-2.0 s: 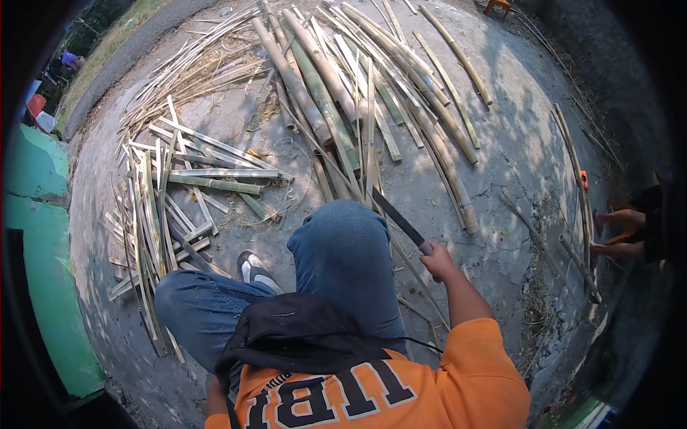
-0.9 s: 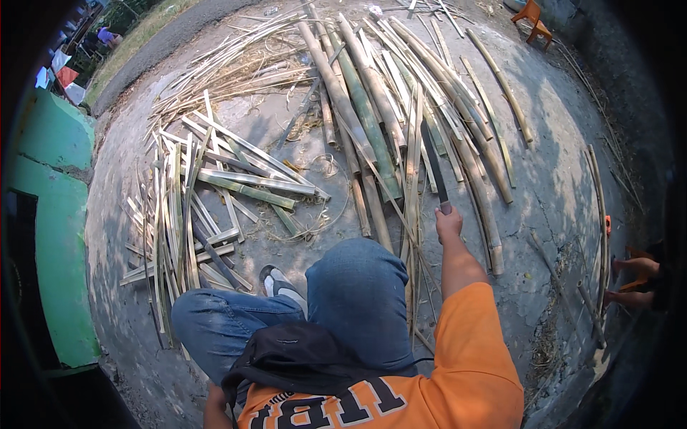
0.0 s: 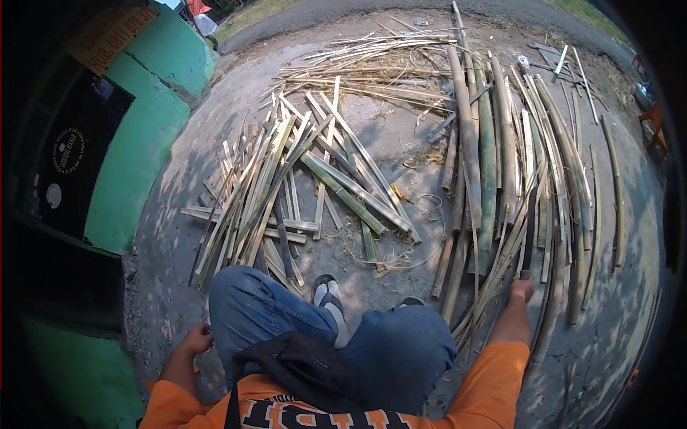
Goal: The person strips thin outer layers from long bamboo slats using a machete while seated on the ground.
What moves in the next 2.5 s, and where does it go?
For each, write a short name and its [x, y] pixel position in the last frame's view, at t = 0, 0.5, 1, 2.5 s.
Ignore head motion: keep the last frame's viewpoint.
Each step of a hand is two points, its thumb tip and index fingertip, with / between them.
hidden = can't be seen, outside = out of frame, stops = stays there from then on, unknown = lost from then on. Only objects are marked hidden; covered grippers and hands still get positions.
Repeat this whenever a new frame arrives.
machete with long dark blade: [530, 231] [532, 242] [519, 325] hidden
long flat bamboo slat: [531, 169] [531, 169] [543, 283] [596, 365]
left hand: [217, 333]/[214, 330] [219, 334]/[216, 330] [237, 328]/[237, 323] [235, 298]/[236, 297]
right hand: [518, 276]/[526, 276] [521, 290]/[531, 290] [521, 371]/[530, 370] unknown

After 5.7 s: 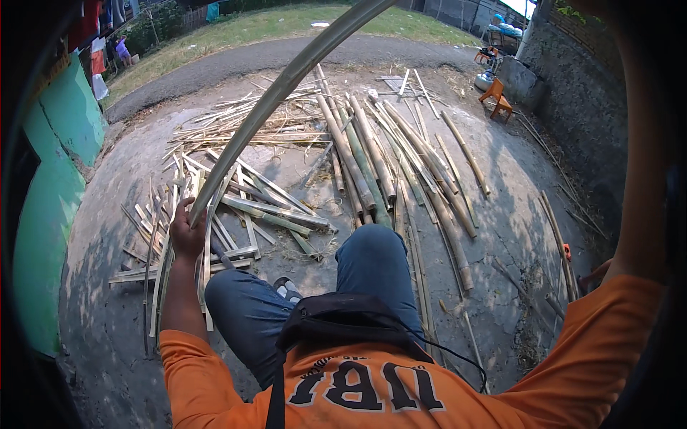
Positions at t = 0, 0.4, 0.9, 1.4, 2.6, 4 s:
machete with long dark blade: hidden [321, 66] [228, 170] [235, 203] [221, 251] [219, 270]
long flat bamboo slat: [274, 94] [245, 180] [268, 211] [240, 180] [250, 243] [236, 232]
left hand: [206, 207]/[195, 200] [210, 308]/[209, 314] [238, 331]/[232, 334] [229, 282]/[224, 288] [239, 336]/[224, 338] [225, 327]/[231, 339]

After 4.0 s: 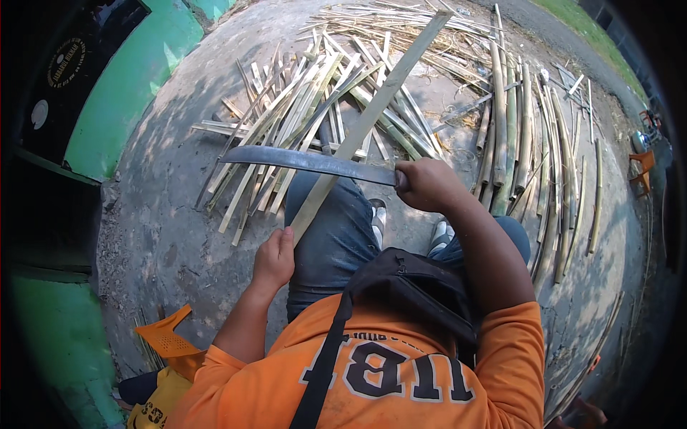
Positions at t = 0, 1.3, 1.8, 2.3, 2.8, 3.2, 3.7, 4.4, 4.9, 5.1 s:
machete with long dark blade: [317, 163] [315, 166] [329, 146] [339, 129] [339, 126] [331, 143] [331, 150] [345, 136] [348, 109] [327, 139]
long flat bamboo slat: [357, 131] [358, 129] [359, 131] [364, 127] [363, 124] [361, 122] [362, 123] [367, 118] [359, 117] [359, 117]
right hand: [406, 182]/[408, 178] [408, 179]/[409, 176] [415, 168]/[414, 167] [416, 166]/[417, 163] [423, 160]/[422, 158] [419, 169]/[419, 165] [412, 180]/[423, 168] [421, 162]/[435, 156] [425, 150]/[426, 150] [417, 164]/[420, 161]

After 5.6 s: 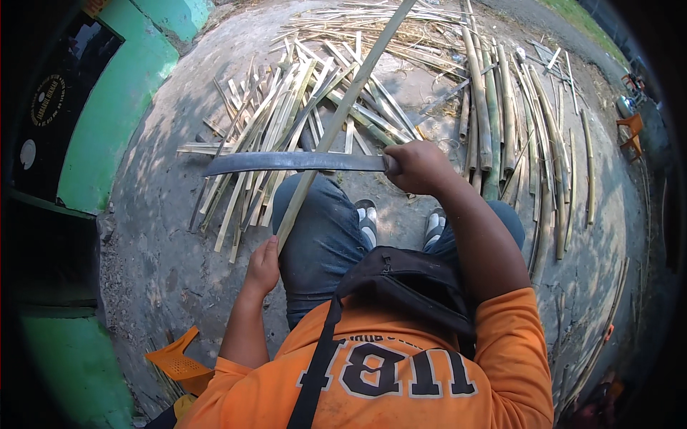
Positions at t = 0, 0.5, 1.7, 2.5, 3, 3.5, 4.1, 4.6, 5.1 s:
machete with long dark blade: [303, 161] [309, 143] [302, 191] [326, 137] [297, 204] [298, 193] [315, 138] [322, 157] [340, 108]
left hand: [272, 235]/[283, 248] [271, 235]/[284, 249] [271, 236]/[284, 251] [270, 235]/[282, 243] [269, 235]/[281, 251] [270, 235]/[282, 251] [271, 233]/[284, 244] [274, 240]/[289, 257] [273, 238]/[281, 262]
right hand: [394, 164]/[395, 158] [398, 159]/[402, 153] [389, 177]/[394, 172] [410, 158]/[418, 154] [377, 199]/[389, 184] [382, 184]/[392, 175] [396, 160]/[404, 155] [417, 152]/[420, 152] [422, 139]/[423, 141]

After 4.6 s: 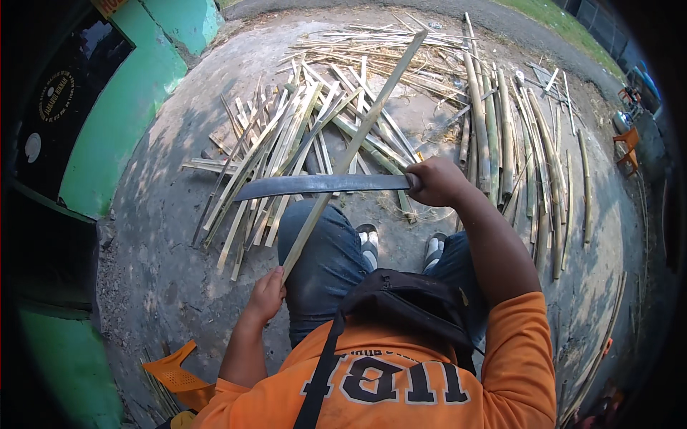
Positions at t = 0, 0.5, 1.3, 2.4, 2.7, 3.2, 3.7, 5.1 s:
machete with long dark blade: [326, 183] [344, 137] [312, 209] [309, 204] [349, 128] [323, 165] [324, 176] [318, 180]
right hand: [417, 180]/[419, 179] [421, 167]/[422, 169] [393, 200]/[400, 195] [388, 212]/[396, 201] [405, 176]/[421, 176] [396, 189]/[411, 183] [400, 196]/[413, 184] [394, 202]/[399, 184]

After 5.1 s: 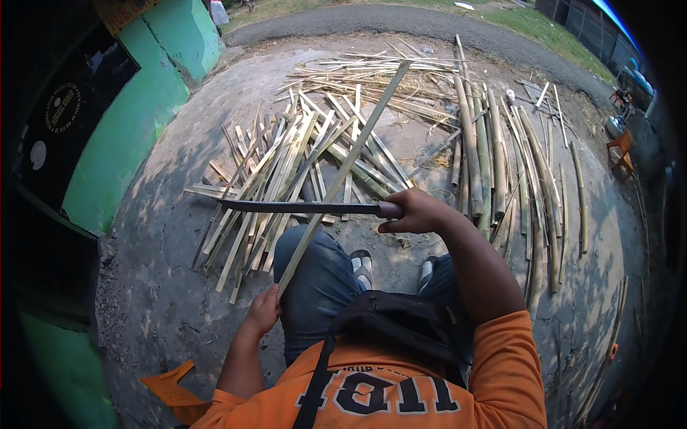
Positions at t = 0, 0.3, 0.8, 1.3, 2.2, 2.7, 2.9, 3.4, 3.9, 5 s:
machete with long dark blade: [311, 208] [305, 211] [308, 199] [342, 146] [338, 163] [344, 148] [319, 184] [318, 188] [315, 194] [317, 202]
right hand: [383, 227]/[389, 210] [386, 222]/[388, 206] [385, 207]/[393, 204] [401, 186]/[410, 185] [406, 181]/[412, 187] [410, 184]/[414, 183] [401, 193]/[405, 192] [398, 191]/[406, 191] [400, 195]/[404, 193] [397, 189]/[407, 190]

